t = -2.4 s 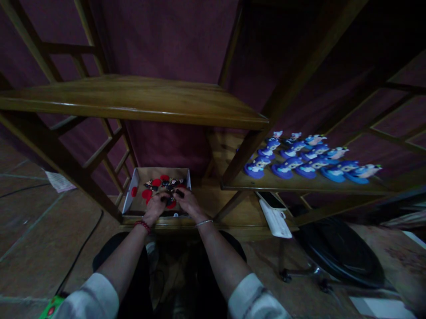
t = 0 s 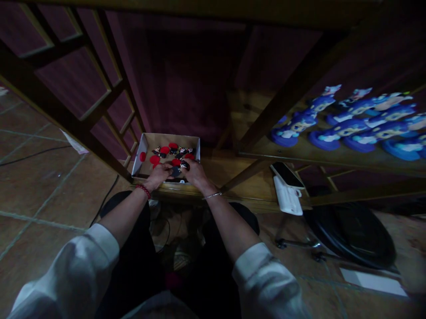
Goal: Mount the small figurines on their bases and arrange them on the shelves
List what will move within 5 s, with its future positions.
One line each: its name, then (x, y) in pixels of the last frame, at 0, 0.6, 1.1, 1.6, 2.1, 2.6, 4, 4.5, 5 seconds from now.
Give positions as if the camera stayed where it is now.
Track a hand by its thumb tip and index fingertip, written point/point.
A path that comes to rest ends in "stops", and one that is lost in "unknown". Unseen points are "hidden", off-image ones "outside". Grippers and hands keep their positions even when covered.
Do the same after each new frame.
round black base: (175, 172) (178, 172) (177, 172) (178, 167) (178, 165) (179, 163) (178, 161) stops
left hand: (177, 170)/(177, 169) (177, 173)/(179, 169) (178, 172)/(179, 168) (177, 167)/(177, 164) (177, 165)/(175, 162) (177, 164)/(176, 161) (177, 162)/(177, 159) stops

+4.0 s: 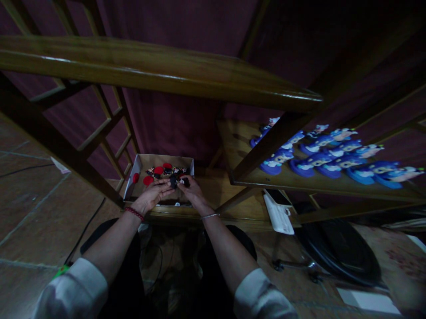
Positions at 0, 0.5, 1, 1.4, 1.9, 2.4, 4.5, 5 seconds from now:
small figurine with black hair buns: (184, 183) (184, 182) (185, 182) (184, 182) (184, 182) (183, 183) (173, 192) (171, 194)
right hand: (179, 184)/(180, 179) (179, 183)/(180, 179) (179, 183)/(181, 179) (178, 183)/(180, 180) (178, 184)/(179, 179) (177, 184)/(178, 180) (178, 197)/(171, 190) (176, 196)/(172, 193)

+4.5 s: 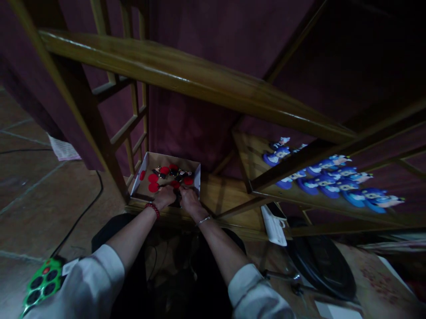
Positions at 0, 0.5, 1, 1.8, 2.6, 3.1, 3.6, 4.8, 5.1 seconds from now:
small figurine with black hair buns: (179, 194) (177, 195) (178, 194) (179, 193) (189, 196) (163, 227) (170, 313) hidden hidden
round black base: hidden hidden hidden (174, 198) (184, 206) (157, 248) outside hidden hidden
right hand: (184, 199)/(178, 192) (183, 198)/(177, 195) (181, 196)/(176, 195) (182, 197)/(178, 190) (187, 201)/(185, 190) (164, 229)/(161, 210) (172, 300)/(163, 238) unknown

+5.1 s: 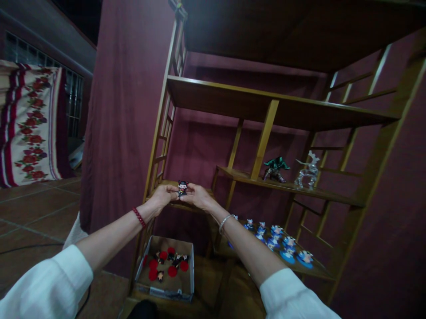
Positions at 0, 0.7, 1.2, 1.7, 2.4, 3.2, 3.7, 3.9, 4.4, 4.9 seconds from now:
small figurine with black hair buns: (182, 188) (177, 184) (172, 183) stops
round black base: (180, 198) (175, 192) (173, 190) hidden hidden (169, 189) stops
left hand: (181, 195)/(179, 191) (175, 195)/(176, 189) (175, 191)/(174, 188) (175, 191)/(173, 189) (174, 191)/(171, 190) (169, 194)/(173, 192) (171, 215)/(181, 210) (173, 225)/(181, 219) (164, 263)/(169, 262) (153, 288)/(157, 287)
right hand: (179, 200)/(180, 189) (176, 192)/(177, 182) (172, 191)/(173, 178) (171, 190)/(171, 180) (170, 190)/(171, 183) (175, 191)/(175, 186) (179, 202)/(175, 200) (180, 211)/(173, 209) (174, 258)/(168, 256) (169, 280)/(165, 278)

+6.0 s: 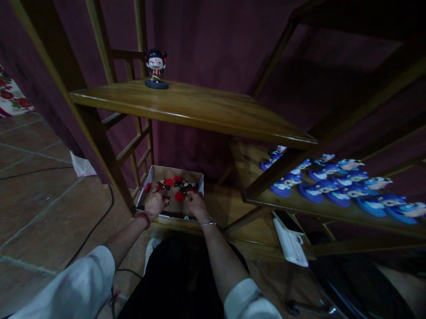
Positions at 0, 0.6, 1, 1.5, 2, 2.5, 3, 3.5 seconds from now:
small black-haired figurine: (166, 201) (186, 198) (186, 199) (187, 199) (187, 198) (186, 197) (188, 194) (189, 194)
left hand: (161, 198)/(165, 195) (178, 192)/(181, 183) (178, 188)/(179, 182) (176, 189)/(177, 185) (175, 192)/(177, 186) (179, 188)/(180, 186) (181, 186)/(184, 191) (172, 196)/(177, 194)
right hand: (188, 199)/(185, 195) (186, 200)/(184, 192) (186, 200)/(184, 193) (186, 200)/(184, 194) (186, 200)/(184, 193) (184, 201)/(182, 188) (187, 195)/(185, 188) (191, 192)/(190, 188)

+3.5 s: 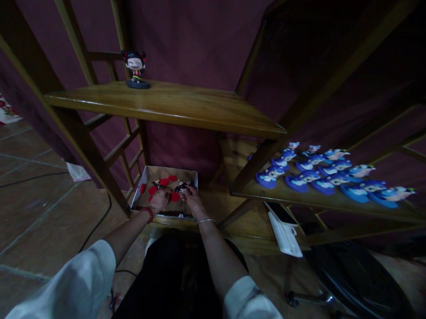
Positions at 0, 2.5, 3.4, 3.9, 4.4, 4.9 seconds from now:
left hand: (167, 195)/(171, 193) (175, 200)/(178, 194) (171, 204)/(174, 199) (172, 204)/(175, 197) (172, 204)/(176, 199) (172, 203)/(177, 201)
right hand: (185, 189)/(184, 186) (177, 195)/(178, 189) (180, 199)/(177, 190) stops

